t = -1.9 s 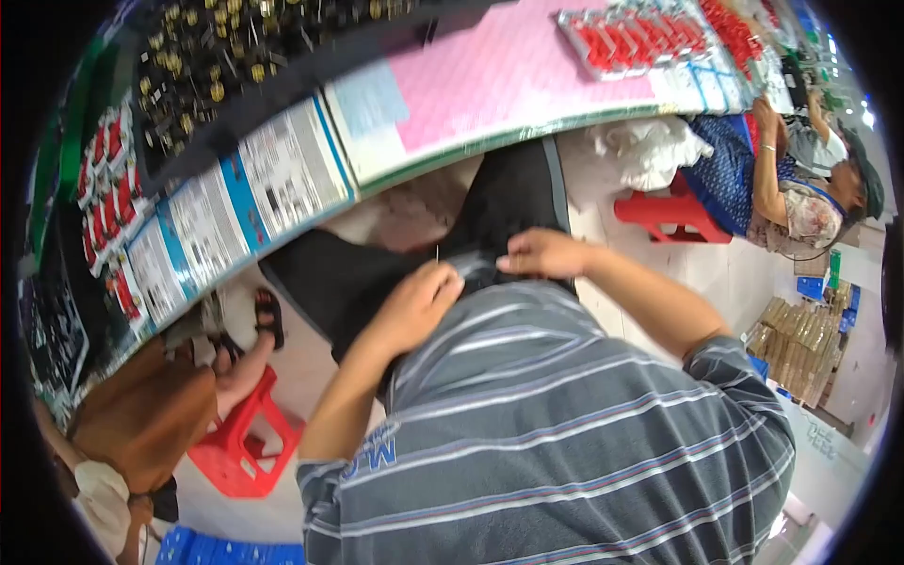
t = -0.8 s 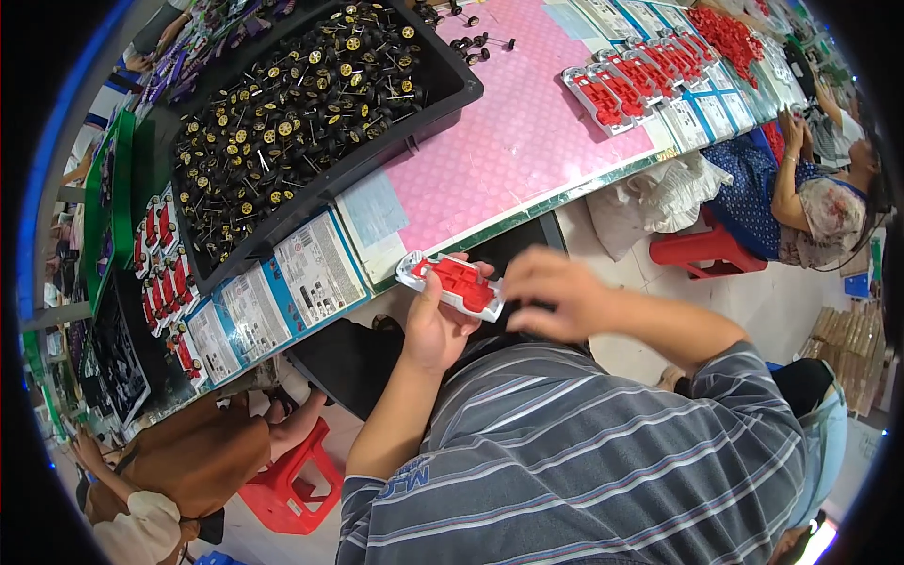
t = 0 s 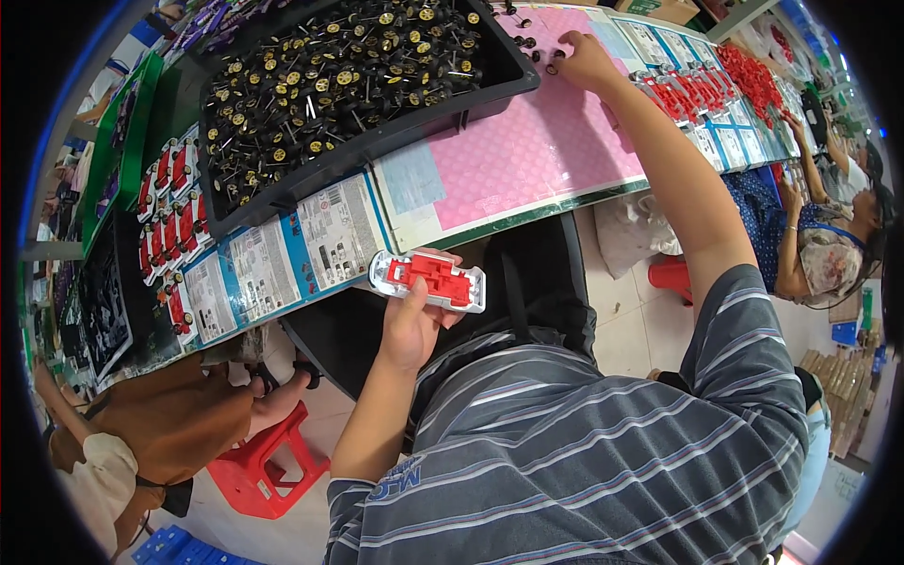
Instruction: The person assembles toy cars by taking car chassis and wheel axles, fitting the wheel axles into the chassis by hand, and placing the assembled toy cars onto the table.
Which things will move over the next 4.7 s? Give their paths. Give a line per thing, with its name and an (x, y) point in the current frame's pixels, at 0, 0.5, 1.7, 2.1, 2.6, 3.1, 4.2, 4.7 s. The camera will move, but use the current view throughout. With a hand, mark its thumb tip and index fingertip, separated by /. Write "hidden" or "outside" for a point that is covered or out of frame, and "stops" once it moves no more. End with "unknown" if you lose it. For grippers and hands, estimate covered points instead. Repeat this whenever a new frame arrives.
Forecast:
red and white toy car chassis: (428, 281) (417, 266) (394, 256) (408, 264) (414, 268) (368, 285) (207, 300) (195, 296)
axle with two black wheels: (555, 62) (465, 254) (424, 248) (440, 249) (421, 265) (402, 280) hidden hidden
axle with two black wheels: hidden hidden hidden (388, 259) (377, 280) (330, 282) hidden hidden
left hand: (413, 279)/(441, 251) (406, 281)/(413, 243) (390, 269)/(393, 230) (425, 286)/(414, 245) (434, 301)/(436, 284) (354, 298)/(357, 250) (198, 296)/(191, 300) (216, 309)/(191, 316)
right hand: (556, 59)/(563, 40) (465, 287)/(463, 222) (426, 80)/(429, 73) (405, 283)/(396, 235) (393, 303)/(372, 254) (472, 162)/(477, 149) (500, 146)/(500, 144) (495, 153)/(497, 150)

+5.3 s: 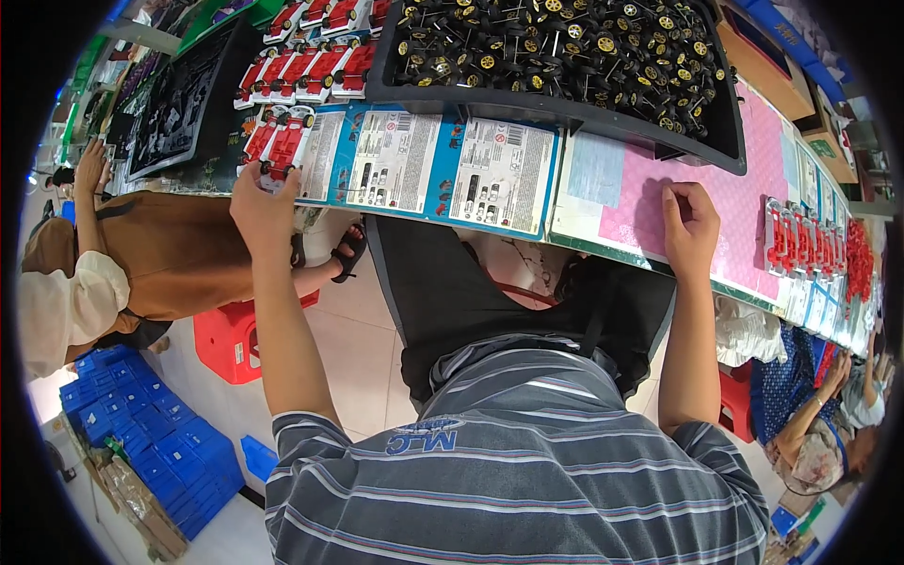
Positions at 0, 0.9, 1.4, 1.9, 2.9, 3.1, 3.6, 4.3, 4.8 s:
red and white toy car chassis: (287, 145) (249, 145) stops
red and white toy car chassis: (775, 234) (775, 234) (775, 234) (775, 234) (774, 231) (770, 250) (602, 213) (609, 218) (612, 217)
black bin of wheel axles: (558, 56) (558, 56) (566, 44) (570, 42) (573, 51) stops
axle with two black wheels: hidden hidden hidden hidden hidden hidden hidden (735, 118) (772, 148)
left hand: (292, 173)/(257, 168) (312, 166)/(272, 148) (431, 105)/(416, 100) (460, 90)/(427, 87) (406, 126)/(391, 107) (550, 224)/(557, 209) (550, 171)/(574, 175) (563, 178)/(582, 177) (566, 180)/(584, 177)
right hand: (669, 194)/(670, 194) (708, 191)/(724, 181) (721, 154)/(739, 150) (732, 151)/(740, 146) (726, 249)/(736, 244) (706, 281)/(719, 272) (707, 122)/(718, 121) (734, 125)/(745, 125) (770, 157)/(774, 166)

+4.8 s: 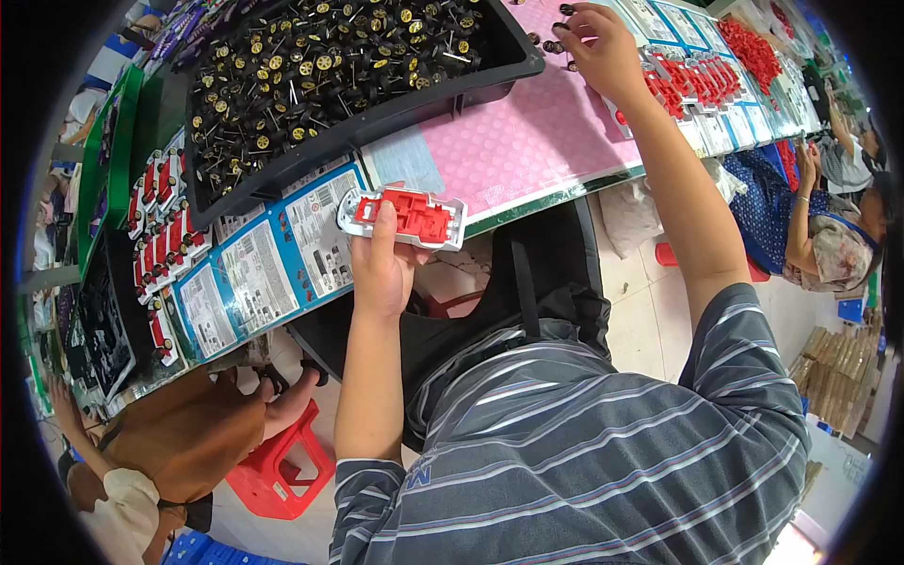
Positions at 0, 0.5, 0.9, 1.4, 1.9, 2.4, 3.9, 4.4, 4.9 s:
red and white toy car chassis: (403, 218) (397, 218) (394, 222) (391, 223) (397, 220) (398, 220) (223, 319) (175, 336) (169, 339)
red and white toy car chassis: (620, 96) (620, 96) (620, 96) (620, 96) (620, 96) (620, 96) (620, 96) (613, 102) (451, 277)
axle with two black wheels: (564, 18) (455, 208) (447, 209) (435, 220) (432, 217) (440, 215) (241, 317) hidden hidden
axle with two black wheels: hidden hidden hidden hidden hidden (484, 45) (198, 321) hidden hidden
left hand: (376, 205)/(402, 186) (393, 209)/(400, 185) (395, 211)/(405, 194) (389, 213)/(399, 190) (374, 215)/(393, 190) (386, 210)/(403, 190) (204, 323)/(210, 311) (152, 339)/(162, 343) (408, 258)/(451, 237)
right hand: (567, 28)/(578, 33) (465, 241)/(473, 199) (454, 243)/(456, 195) (447, 251)/(449, 204) (438, 59)/(460, 51) (470, 48)/(484, 10) (635, 142)/(636, 115) (628, 138)/(630, 129) (527, 279)/(532, 278)

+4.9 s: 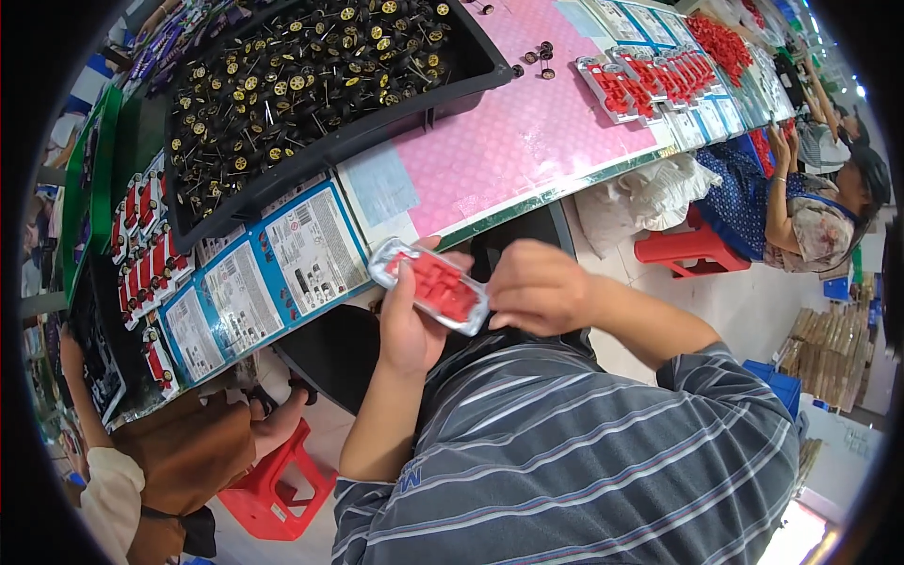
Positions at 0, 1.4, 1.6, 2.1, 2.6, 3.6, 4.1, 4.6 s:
red and white toy car chassis: (429, 285) (384, 255) (389, 255) (383, 257) (394, 280) (188, 347) (171, 356) (163, 361)
axle with two black wheels: (545, 62) (425, 246) (430, 247) (429, 246) (462, 286) hidden hidden hidden
axle with two black wheels: hidden hidden hidden (446, 31) (384, 266) hidden hidden hidden
left hand: (387, 270)/(428, 247) (386, 259)/(383, 222) (388, 257)/(387, 220) (386, 254)/(389, 219) (431, 283)/(419, 239) (172, 340)/(183, 342) (183, 357)/(169, 371) (285, 316)/(265, 311)
right hand: (504, 283)/(509, 281) (436, 217)/(435, 168) (422, 70)/(425, 49) (455, 33)/(457, 26) (387, 248)/(401, 236) (512, 143)/(514, 139) (520, 142)/(521, 138) (528, 93)/(540, 76)

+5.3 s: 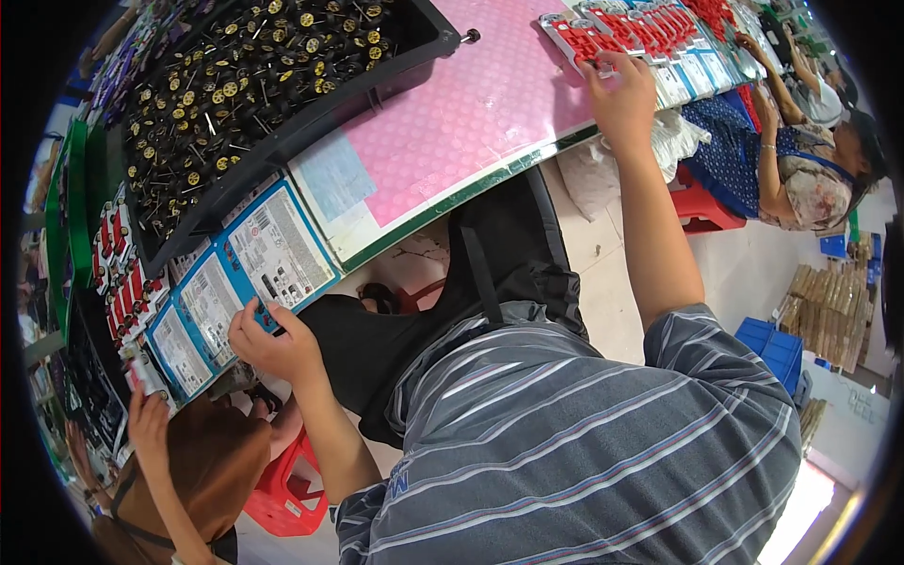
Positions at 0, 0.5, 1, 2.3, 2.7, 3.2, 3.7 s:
red and white toy car chassis: (576, 45) (564, 66) (572, 65) (346, 251) (336, 253) (348, 248) (351, 256)
axle with two black wheels: (605, 68) (591, 78) (591, 85) (374, 241) (361, 240) (375, 238) (387, 259)
axle with two black wheels: hidden hidden hidden hidden hidden (327, 60) (340, 218)
left hand: (270, 306)/(254, 302) (275, 306)/(257, 301) (274, 302)/(257, 297) (351, 261)/(341, 220) (337, 260)/(341, 229) (342, 260)/(351, 230) (359, 268)/(353, 233)
right hand: (587, 67)/(605, 56) (572, 86)/(596, 64) (571, 89)/(598, 66) (404, 272)/(370, 212) (366, 90)/(362, 59) (328, 63)/(331, 49) (364, 243)/(340, 198)

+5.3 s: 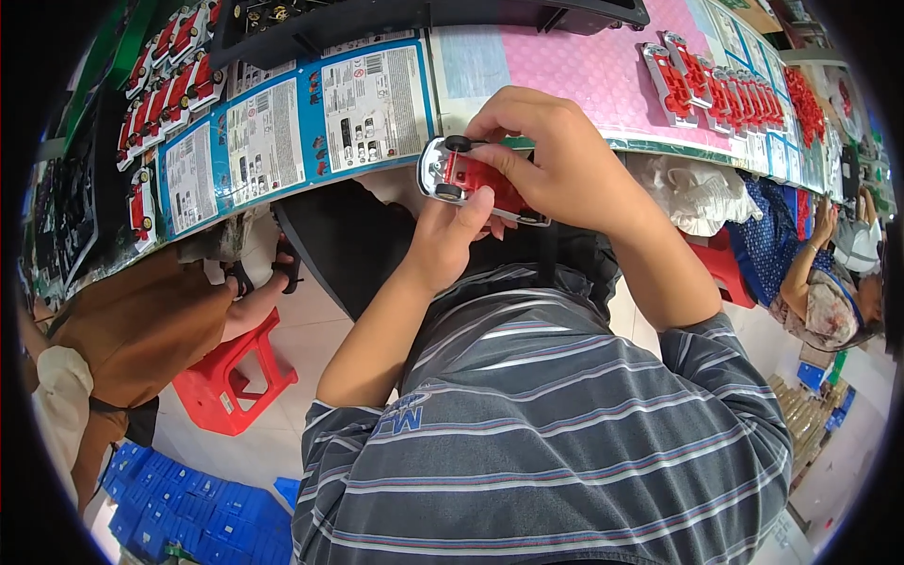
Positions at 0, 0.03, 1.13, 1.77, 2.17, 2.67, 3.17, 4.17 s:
red and white toy car chassis: (482, 182) (482, 181) (174, 195) (161, 185) stops
red and white toy car chassis: (668, 82) (668, 82) (668, 82) (665, 71) (671, 84) (593, 135) (501, 114) (485, 136)
axle with two black wheels: hidden hidden hidden hidden (642, 21) (642, 21) (644, 53) (541, 147)
left hand: (473, 184)/(501, 167) (476, 183)/(500, 166) (148, 187)/(163, 192) (170, 220)/(157, 221) (251, 196)/(235, 194) (589, 143)/(573, 116) (503, 124)/(490, 93) (494, 155)/(483, 106)
right hand: (488, 159)/(483, 137) (489, 157)/(484, 135) (560, 72)/(567, 73) (656, 100)/(662, 84) (668, 126)/(674, 101) (638, 127)/(642, 105) (618, 57)/(638, 48) (536, 180)/(535, 108)

